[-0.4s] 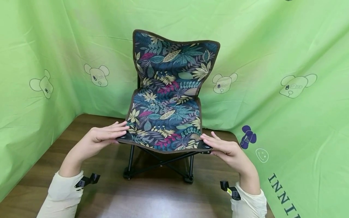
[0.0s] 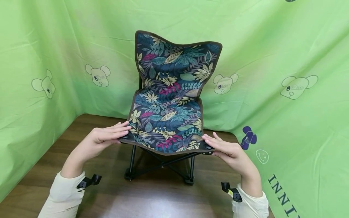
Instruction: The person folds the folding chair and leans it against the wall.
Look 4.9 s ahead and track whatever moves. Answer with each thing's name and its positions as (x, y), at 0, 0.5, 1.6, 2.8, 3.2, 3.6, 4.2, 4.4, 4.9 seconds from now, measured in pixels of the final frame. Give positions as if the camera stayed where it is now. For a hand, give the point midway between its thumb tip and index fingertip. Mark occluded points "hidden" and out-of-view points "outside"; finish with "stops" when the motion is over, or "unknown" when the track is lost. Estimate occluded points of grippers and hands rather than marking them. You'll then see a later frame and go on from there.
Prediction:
left hand: (132, 139) (133, 138) (136, 136) (137, 136) (138, 135) (137, 133) (136, 132) (136, 130) (137, 127)
right hand: (217, 147) (217, 147) (214, 145) (209, 145) (207, 144) (204, 143) (201, 143) (199, 142) (197, 138)

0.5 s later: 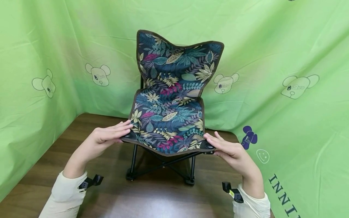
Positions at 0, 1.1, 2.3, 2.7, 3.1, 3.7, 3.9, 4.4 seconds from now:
left hand: (134, 138) (137, 135) (138, 135) (139, 134) (138, 132) (137, 131) (137, 129) (138, 126)
right hand: (219, 147) (216, 145) (210, 144) (209, 144) (206, 143) (203, 142) (200, 141) (198, 137)

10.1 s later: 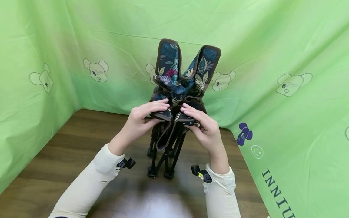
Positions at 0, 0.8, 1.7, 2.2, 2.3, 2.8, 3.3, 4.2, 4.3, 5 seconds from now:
left hand: (175, 114) (161, 113) (152, 130) (154, 142) (155, 144) (158, 150) (162, 150) (164, 150) stops
right hand: (193, 118) (201, 119) (221, 125) (221, 133) (219, 135) (204, 140) (192, 147) (188, 150) stops

